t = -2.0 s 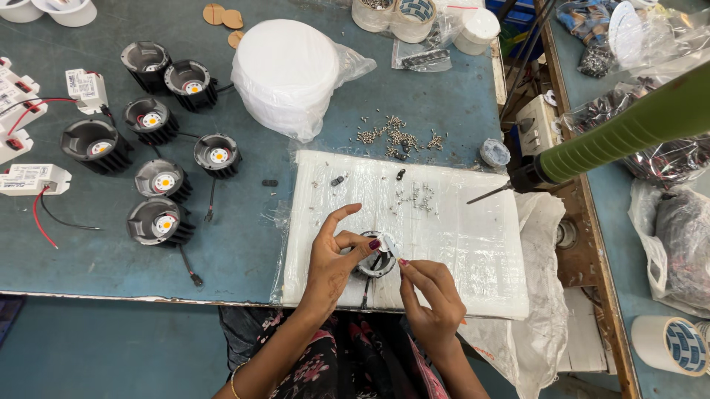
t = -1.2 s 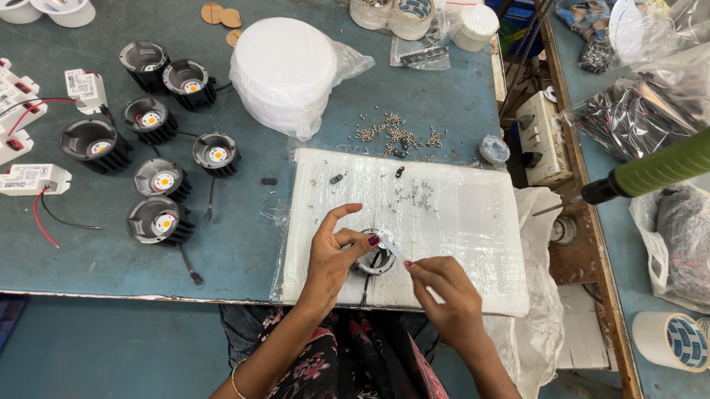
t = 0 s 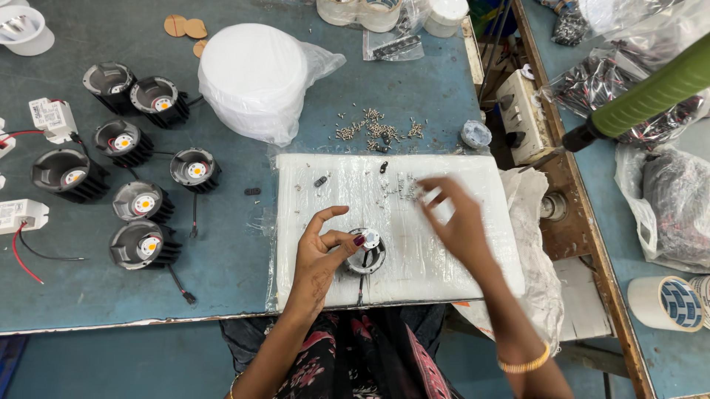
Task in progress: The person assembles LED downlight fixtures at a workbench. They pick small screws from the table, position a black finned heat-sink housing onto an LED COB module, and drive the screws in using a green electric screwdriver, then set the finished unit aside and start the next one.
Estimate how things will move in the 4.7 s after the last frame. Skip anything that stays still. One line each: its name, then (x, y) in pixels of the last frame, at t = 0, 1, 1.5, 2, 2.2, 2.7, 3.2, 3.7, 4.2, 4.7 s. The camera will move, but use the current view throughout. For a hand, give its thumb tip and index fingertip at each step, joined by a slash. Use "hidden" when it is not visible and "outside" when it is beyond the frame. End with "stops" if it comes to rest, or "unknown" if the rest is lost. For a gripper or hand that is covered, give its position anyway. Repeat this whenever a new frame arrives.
black finned heat-sink housing with cable: (364, 255) (364, 255) (364, 255) (364, 255) (363, 253) (371, 259) (366, 258) (367, 256) (373, 254) (380, 250)
round white LED COB module: (369, 238) (374, 241) (373, 243) (376, 242) (379, 243) (380, 255) (366, 260) (367, 256) (372, 252) (377, 248)
left hand: (362, 241)/(347, 211) (364, 250)/(363, 240) (365, 249)/(361, 245) (370, 247)/(364, 244) (382, 270)/(349, 224) (387, 280)/(355, 235) (388, 275)/(344, 244) (394, 274)/(349, 239) (383, 283)/(380, 248) (377, 274)/(393, 242)
right hand: (420, 204)/(422, 185) (385, 247)/(384, 240) (387, 247)/(384, 241) (387, 248)/(384, 244) (389, 248)/(386, 244) (392, 259)/(392, 252) (376, 259)/(377, 250) (374, 254)/(378, 251) (382, 253)/(380, 246) (409, 266)/(393, 229)

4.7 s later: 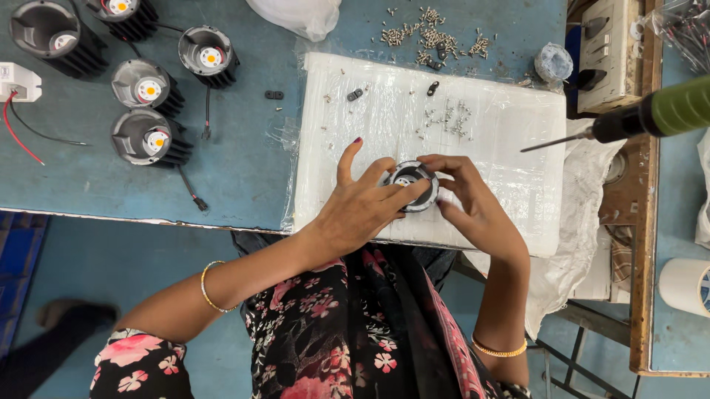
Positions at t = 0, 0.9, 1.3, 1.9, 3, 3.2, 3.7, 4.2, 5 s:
black finned heat-sink housing with cable: (410, 186) (410, 215) (410, 215) (408, 213) (395, 168) (403, 165) (396, 176) (380, 227) (384, 229)
round white LED COB module: (405, 183) (407, 217) (407, 214) (405, 217) hidden hidden hidden (380, 231) (379, 222)
left hand: (400, 210)/(426, 179) (395, 241)/(429, 202) (394, 244)/(429, 200) (404, 247)/(430, 203) (393, 178)/(383, 127) (396, 178)/(384, 120) (391, 204)/(369, 122) (376, 254)/(385, 207) (382, 261)/(399, 218)
right hand: (437, 208)/(429, 165) (389, 238)/(428, 199) (395, 241)/(433, 192) (394, 241)/(432, 192) (402, 221)/(406, 194) (411, 213)/(393, 213) (410, 231)/(417, 225) (394, 262)/(411, 209) (390, 256)/(390, 201)

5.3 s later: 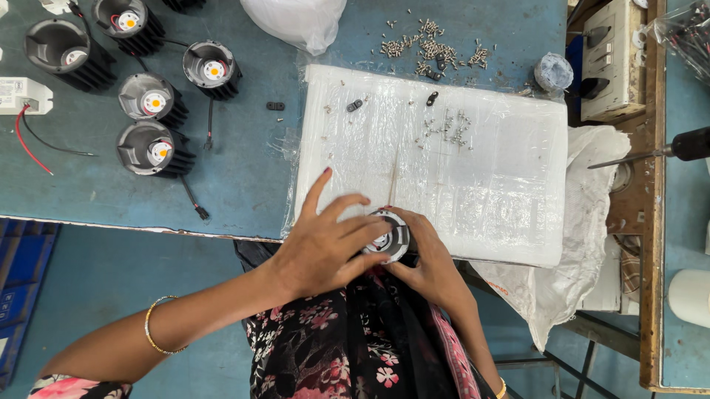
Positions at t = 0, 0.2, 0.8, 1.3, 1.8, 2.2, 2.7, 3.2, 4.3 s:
black finned heat-sink housing with cable: (387, 238) (387, 238) (386, 239) (388, 238) (389, 242) (388, 238) (389, 235) (379, 236) (374, 232)
small silver screw: hidden hidden hidden hidden hidden hidden hidden (494, 153) (551, 182)
left hand: (382, 264)/(389, 227) (375, 242)/(376, 234) (375, 233)/(386, 221) (377, 228)/(384, 222) (379, 232)/(382, 226) (378, 227)/(384, 225) (378, 225)/(383, 223) (368, 227)/(375, 223) (362, 225)/(373, 221)
right hand: (386, 263)/(391, 208) (387, 263)/(392, 209) (385, 258)/(393, 208) (386, 258)/(394, 205) (397, 263)/(392, 208) (439, 74)/(434, 61) (423, 54)/(425, 52) (501, 156)/(493, 145) (555, 191)/(557, 182)

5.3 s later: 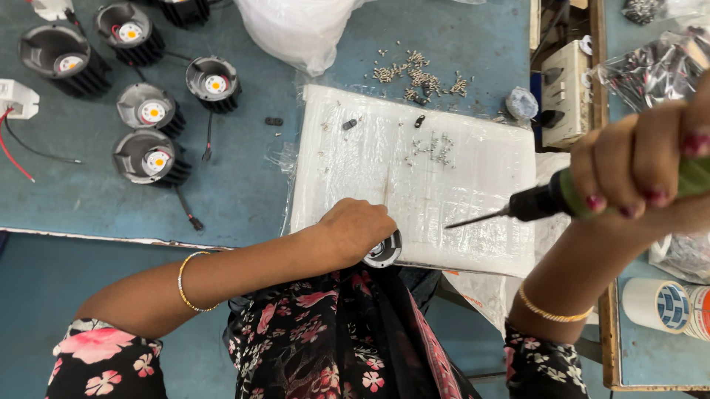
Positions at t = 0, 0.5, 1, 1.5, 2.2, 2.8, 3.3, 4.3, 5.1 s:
black finned heat-sink housing with cable: (380, 247) (383, 247) (384, 247) (384, 249) (384, 249) (383, 239) (383, 229) stops
round white LED COB module: (376, 249) (377, 250) hidden hidden hidden (379, 243) (380, 231) stops
green electric screwdriver: (643, 180) (548, 222) (541, 217) (533, 219) (515, 216) (613, 223) (650, 224) (672, 220) (656, 220)
left hand: (372, 236)/(376, 235) (381, 242)/(383, 239) (380, 245)/(383, 242) (382, 246)/(384, 241) (381, 243)/(384, 240) (377, 225)/(382, 227) (394, 176)/(399, 172) (412, 67)/(413, 66) (409, 178)/(407, 179)
right hand: outside/(688, 158) (655, 271)/(522, 228) (668, 282)/(509, 220) (661, 288)/(505, 220) (663, 283)/(488, 223) outside/(651, 205) outside/(642, 210) outside/(586, 220) outside/(674, 194)

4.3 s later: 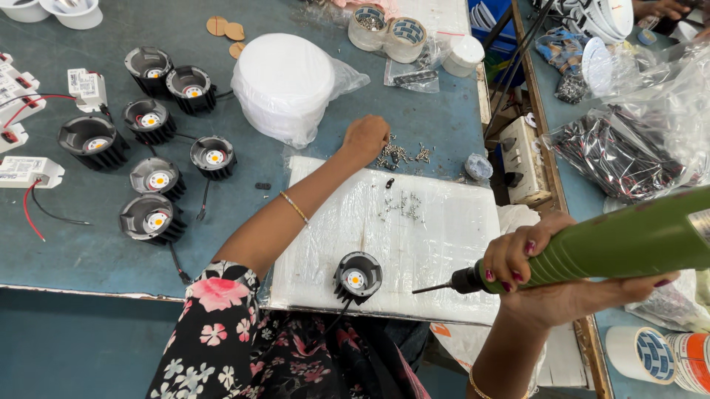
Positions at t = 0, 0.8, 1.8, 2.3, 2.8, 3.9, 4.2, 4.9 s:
black finned heat-sink housing with cable: (357, 277) (357, 277) (357, 277) (366, 282) (363, 288) (368, 294) stops
round white LED COB module: (355, 279) (355, 279) (355, 279) (359, 282) (359, 289) stops
green electric screwdriver: (582, 250) (585, 255) (565, 233) (551, 231) (534, 269) (491, 248) (479, 242) (472, 232)
small silver screw: hidden (384, 234) (390, 265) (378, 269) (379, 282) (363, 277) hidden hidden
left hand: (387, 141)/(387, 140) (383, 232)/(382, 234) (394, 281)/(385, 266) (384, 310)/(363, 255) (364, 323)/(361, 288) (363, 326)/(358, 297) stops
right hand: (669, 292)/(536, 262) (677, 254)/(602, 235) (675, 238)/(582, 212) (651, 252)/(558, 217) (604, 282)/(545, 259) (603, 283)/(461, 246) (580, 278)/(441, 243) (542, 267)/(423, 241)

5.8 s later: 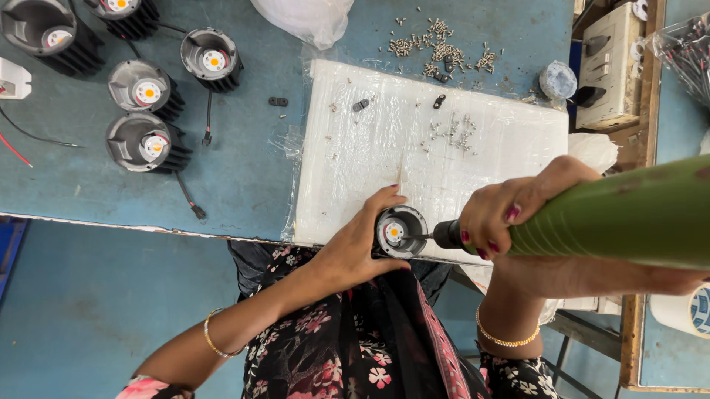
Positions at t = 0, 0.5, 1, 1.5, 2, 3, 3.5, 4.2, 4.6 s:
black finned heat-sink housing with cable: (401, 233) (403, 234) (405, 235) (408, 236) (407, 232) (406, 232) (388, 221) (406, 189) (404, 188)
green electric screwdriver: (582, 218) (580, 222) (574, 231) (573, 278) (586, 217) (582, 205) outside outside outside
left hand: (406, 267)/(396, 194) (409, 262)/(407, 203) (411, 264)/(408, 206) (411, 266)/(409, 204) (414, 260)/(410, 201) (412, 258)/(407, 201) (406, 230)/(380, 181) (402, 224)/(414, 157) (407, 216)/(418, 167)
right hand: outside/(533, 219) outside/(527, 221) (595, 286)/(528, 213) (495, 235)/(514, 237) (528, 192)/(555, 189) (528, 179)/(549, 180) (543, 239)/(618, 213) (426, 192)/(431, 158) (417, 200)/(424, 192)

